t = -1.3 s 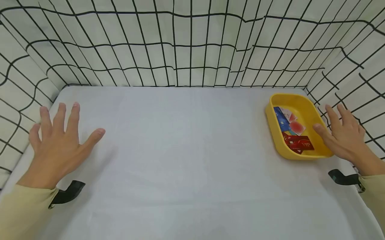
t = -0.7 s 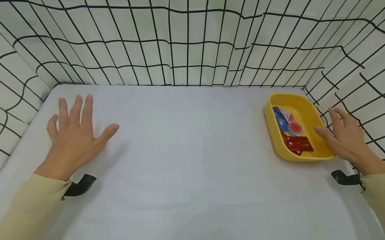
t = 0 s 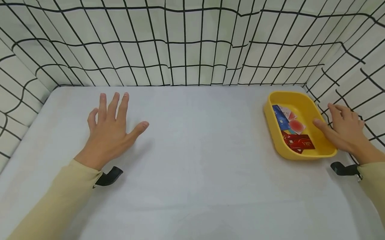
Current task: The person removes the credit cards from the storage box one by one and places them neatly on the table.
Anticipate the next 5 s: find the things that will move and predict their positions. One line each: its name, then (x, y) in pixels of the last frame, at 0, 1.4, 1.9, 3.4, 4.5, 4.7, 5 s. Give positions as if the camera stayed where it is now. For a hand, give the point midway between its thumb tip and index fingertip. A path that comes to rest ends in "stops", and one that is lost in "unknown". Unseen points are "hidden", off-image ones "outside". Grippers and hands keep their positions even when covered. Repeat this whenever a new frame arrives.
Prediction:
yellow plastic storage box: (300, 125) (297, 127) (291, 129) (276, 133) (260, 135) (257, 136) (251, 136)
left hand: (130, 109) (183, 107) unknown
right hand: (313, 112) (308, 127) (302, 130) (287, 134) (273, 135) (270, 136) (265, 136)

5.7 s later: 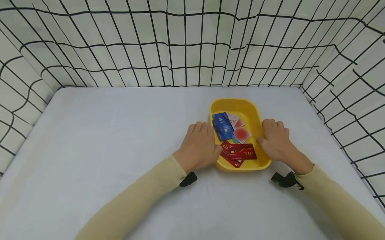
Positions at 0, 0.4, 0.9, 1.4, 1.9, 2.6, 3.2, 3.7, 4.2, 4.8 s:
yellow plastic storage box: (239, 135) (233, 136) (227, 137) (224, 137) (216, 139) (214, 139) stops
red VIP card: (242, 152) (242, 152) (242, 152) (242, 152) (242, 152) (242, 152) (242, 152) (242, 152) (242, 152) (262, 162)
left hand: (206, 140) (200, 142) (193, 144) (189, 145) (180, 148) (182, 139) (216, 131) (214, 137) (212, 148) (211, 152)
right hand: (253, 135) (248, 135) (241, 135) (239, 135) (231, 136) (229, 133) (227, 131) stops

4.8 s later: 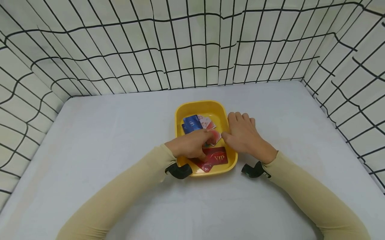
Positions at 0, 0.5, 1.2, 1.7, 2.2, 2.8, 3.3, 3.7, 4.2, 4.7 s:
red VIP card: (214, 156) (214, 157) (215, 159) (214, 159) (213, 163) (211, 166) (213, 164) (213, 161) (214, 158) (206, 156)
left hand: (204, 151) (208, 155) (210, 157) (210, 157) (207, 155) (204, 153) (206, 152) (206, 147) (207, 147) (201, 147)

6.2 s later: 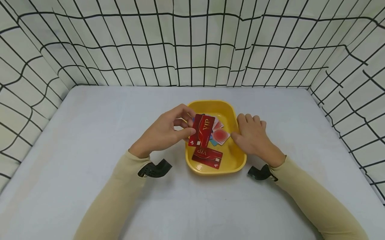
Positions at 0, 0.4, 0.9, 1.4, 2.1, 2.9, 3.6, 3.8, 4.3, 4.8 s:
red VIP card: (202, 131) (193, 125) (185, 120) (178, 117) (172, 122) (174, 129) stops
left hand: (188, 125) (179, 120) (171, 114) (164, 111) (160, 117) (162, 124) (163, 124) (162, 122) (173, 113) (204, 132)

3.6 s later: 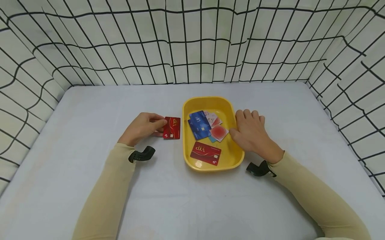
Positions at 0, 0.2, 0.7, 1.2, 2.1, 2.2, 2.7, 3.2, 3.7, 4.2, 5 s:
left hand: (159, 122) (159, 121) (169, 111) (200, 129) (214, 149) (214, 152) (213, 154) (213, 155) (211, 155) (211, 155) (211, 151)

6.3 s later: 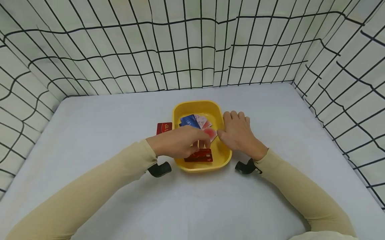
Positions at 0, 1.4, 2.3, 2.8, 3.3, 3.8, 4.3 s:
red VIP card: (198, 155) (168, 121) (146, 110) (142, 112) (143, 114) (143, 119) (145, 126)
left hand: (197, 149) (152, 112) (129, 103) (126, 106) (129, 108) (130, 114) (132, 121)

